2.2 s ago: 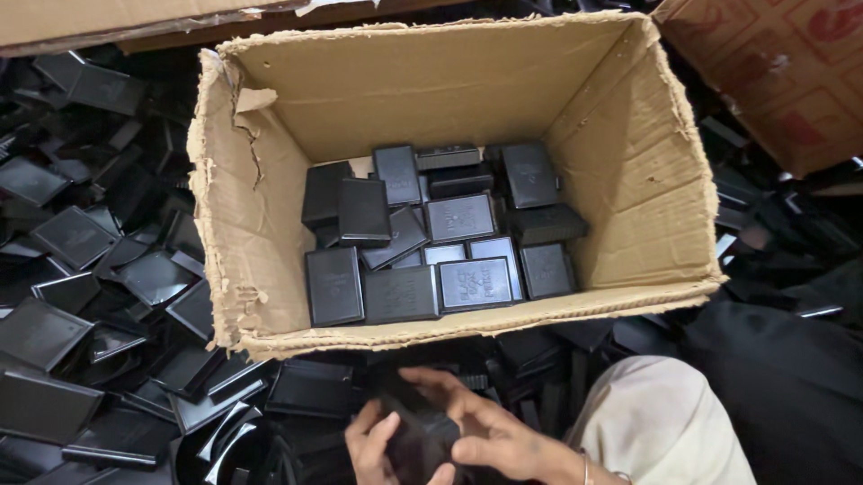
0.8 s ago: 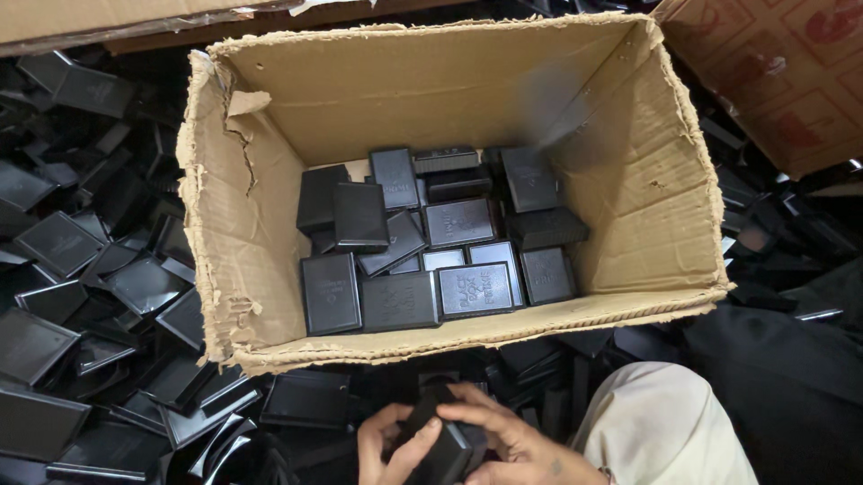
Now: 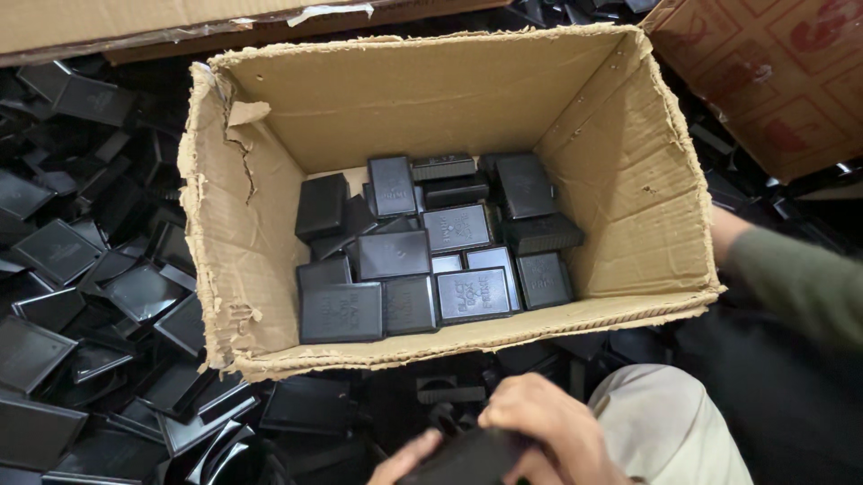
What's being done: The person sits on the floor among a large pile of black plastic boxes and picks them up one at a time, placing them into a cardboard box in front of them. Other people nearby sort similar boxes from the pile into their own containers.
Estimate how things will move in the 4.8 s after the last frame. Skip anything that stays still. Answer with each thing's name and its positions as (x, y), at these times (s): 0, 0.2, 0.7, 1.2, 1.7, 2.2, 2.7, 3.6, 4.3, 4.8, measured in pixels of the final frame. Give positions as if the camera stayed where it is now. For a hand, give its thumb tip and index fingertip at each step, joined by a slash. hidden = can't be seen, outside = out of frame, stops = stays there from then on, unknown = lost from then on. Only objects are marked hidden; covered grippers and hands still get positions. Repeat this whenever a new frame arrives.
black plastic box: (465, 458) (520, 172) (489, 167) stops
black plastic box: hidden hidden hidden hidden hidden (393, 393) (460, 418) (452, 431) (490, 425) (396, 202)
left hand: (439, 456)/(415, 410) (391, 443)/(346, 416) (390, 439)/(382, 424) (414, 429)/(405, 410) (414, 394)/(416, 365) (350, 409)/(333, 370) (462, 471)/(437, 399) (468, 469)/(447, 416) (425, 443)/(395, 409) (378, 411)/(369, 395)
right hand: (511, 443)/(503, 399) (538, 264)/(579, 217) (502, 402)/(504, 392) (482, 441)/(474, 384) (459, 397)/(453, 373) (445, 405)/(445, 377) (465, 430)/(461, 376) (477, 483)/(465, 375) (529, 404)/(526, 375) (479, 447)/(480, 427)

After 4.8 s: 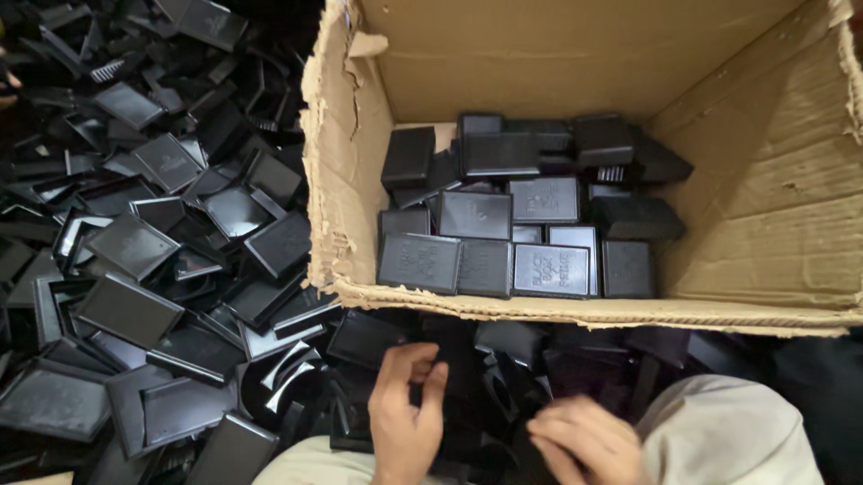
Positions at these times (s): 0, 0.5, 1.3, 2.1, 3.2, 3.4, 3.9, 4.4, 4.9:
black plastic box: hidden hidden (497, 437) (444, 392) (388, 377) (456, 404) (524, 396) (552, 390) (677, 265)
black plastic box half: hidden hidden hidden hidden (531, 436) (520, 398) hidden hidden hidden
left hand: (437, 367)/(430, 350) (439, 369)/(440, 355) (477, 445)/(491, 401) (432, 383)/(450, 343) (398, 378)/(374, 335) (467, 426)/(444, 356) (532, 428)/(524, 387) (522, 425)/(519, 394) (444, 387)/(426, 360)
right hand: (528, 423)/(534, 405) (506, 427)/(494, 373) (571, 414)/(563, 392) (751, 280)/(764, 257) (489, 466)/(466, 423) (515, 394)/(535, 353) (593, 385)/(546, 352) (609, 386)/(561, 344) (681, 372)/(723, 359)

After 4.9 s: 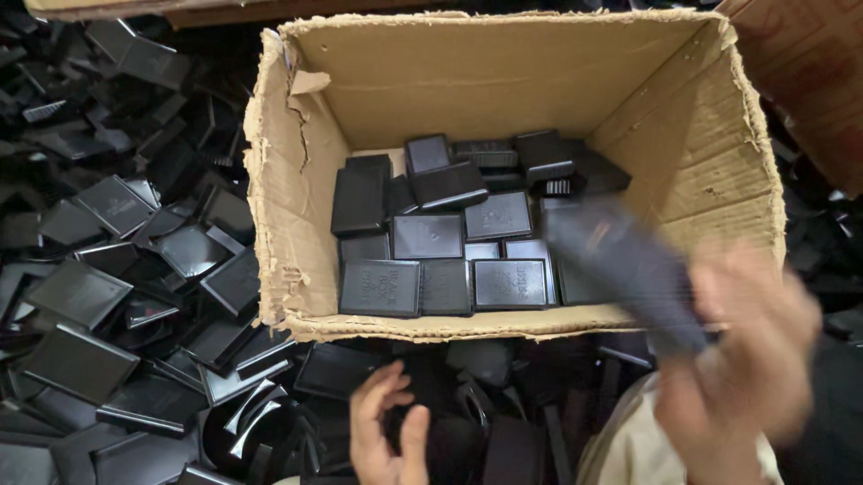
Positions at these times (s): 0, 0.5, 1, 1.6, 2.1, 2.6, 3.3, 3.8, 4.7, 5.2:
black plastic box: (623, 269) (473, 230) stops
black plastic box: (232, 283) (232, 283) (252, 269) (454, 435) (474, 439) (498, 450) (499, 174) stops
left hand: (419, 410)/(399, 385) (351, 389)/(344, 383) (276, 290)/(247, 245) (435, 460)/(428, 424) (455, 453)/(443, 430) (452, 455)/(447, 431) (351, 427)/(344, 419) (326, 412)/(323, 405) (314, 152)/(329, 113) (303, 157)/(325, 132)
right hand: (639, 372)/(673, 356) (465, 463)/(462, 418) (391, 462)/(389, 419) (485, 470)/(466, 391) (508, 449)/(485, 391) (534, 432)/(518, 382) (453, 435)/(440, 416) (451, 439)/(436, 419) (410, 381)/(405, 360) (411, 384)/(409, 361)

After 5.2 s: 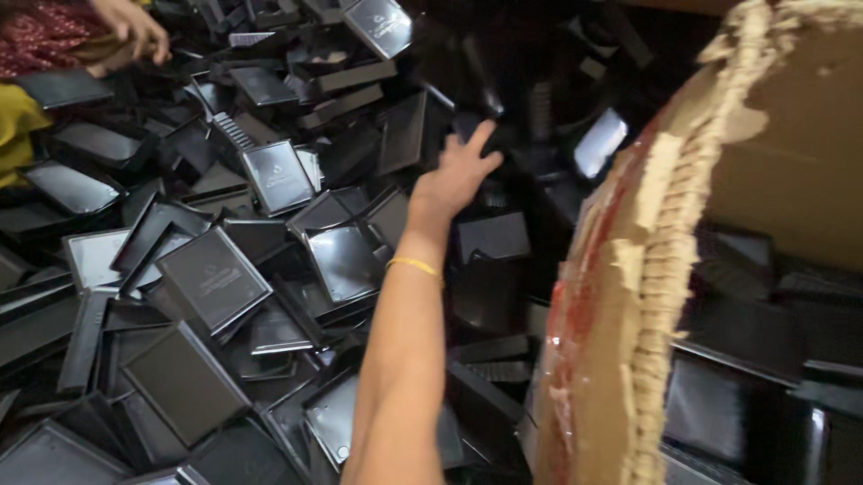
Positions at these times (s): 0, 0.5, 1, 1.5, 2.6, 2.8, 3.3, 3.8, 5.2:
black plastic box: hidden (411, 212) outside outside outside outside outside stops
black plastic box: hidden hidden hidden (320, 393) (320, 393) (320, 393) (327, 366) (386, 406) (817, 317)
black plastic box: hidden hidden hidden hidden hidden hidden hidden (308, 403) (317, 389)
left hand: (479, 166)/(515, 146) (384, 281)/(406, 235) outside outside/(557, 474) outside outside (355, 386)/(308, 351) (388, 452)/(363, 390) (348, 404)/(302, 363)
right hand: (491, 461)/(492, 427) (463, 470)/(460, 426) outside outside/(574, 483) outside outside (536, 447)/(544, 406) (516, 483)/(533, 439) outside/(518, 447)

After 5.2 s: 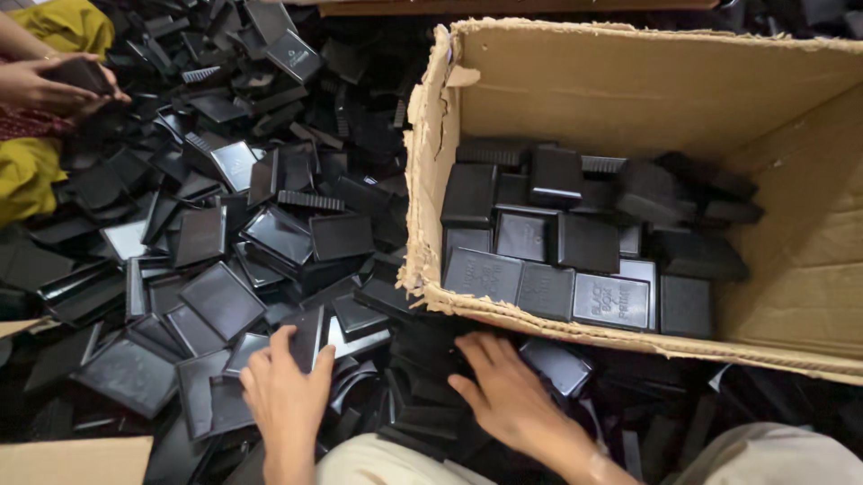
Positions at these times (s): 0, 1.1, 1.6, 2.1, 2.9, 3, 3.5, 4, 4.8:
black plastic box: (305, 339) (436, 397) (487, 412) (504, 433) (667, 167) stops
black plastic box half: (438, 357) (488, 420) hidden hidden hidden hidden hidden hidden hidden
black plastic box: hidden hidden hidden hidden (296, 172) (296, 172) (285, 176) (491, 433) (546, 471)
left hand: (333, 352)/(290, 328) (431, 444)/(425, 376) (485, 465)/(475, 391) (487, 444)/(476, 399) (297, 344)/(293, 336) (290, 289)/(286, 281) (310, 212)/(294, 191) (464, 452)/(456, 419) (504, 456)/(485, 418)
right hand: (459, 383)/(465, 347) (489, 458)/(493, 384) (518, 449)/(522, 342) (550, 454)/(541, 387) (433, 458)/(445, 417) (444, 453)/(449, 407) (487, 421)/(477, 400) (563, 452)/(524, 403) (597, 478)/(580, 440)

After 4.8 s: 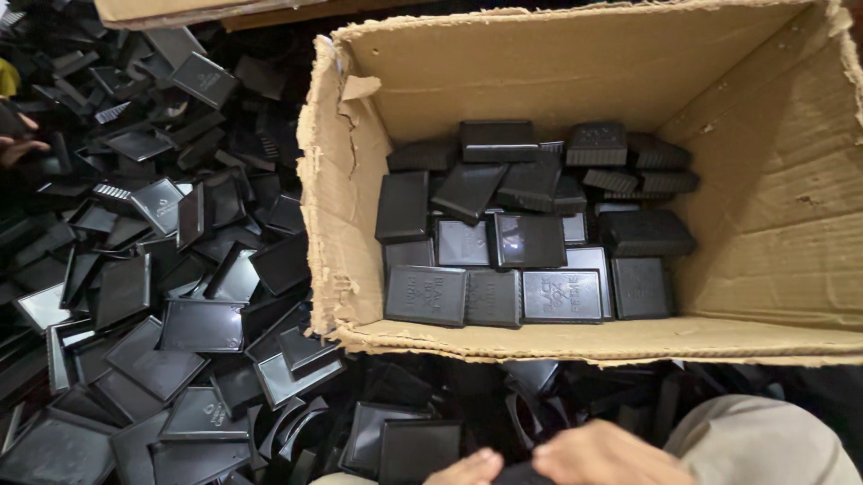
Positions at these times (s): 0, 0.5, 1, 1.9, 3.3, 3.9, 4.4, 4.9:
black plastic box: (519, 476) (649, 224) stops
black plastic box: hidden hidden hidden (251, 433) (468, 408) (450, 402) (529, 426) (534, 429)
black plastic box half: hidden hidden hidden (519, 412) hidden (521, 458) (552, 396) hidden
left hand: (486, 459)/(463, 423) (270, 431)/(245, 433) outside (238, 438)/(228, 441) (470, 420)/(438, 367) (454, 412)/(427, 364) (535, 456)/(505, 388) (548, 468)/(525, 397)
right hand: (573, 473)/(552, 437) (548, 324)/(583, 284) (502, 373)/(510, 348) (539, 389)/(503, 367) (519, 398)/(517, 351) outside/(508, 415) (569, 401)/(545, 353) (596, 384)/(544, 362)

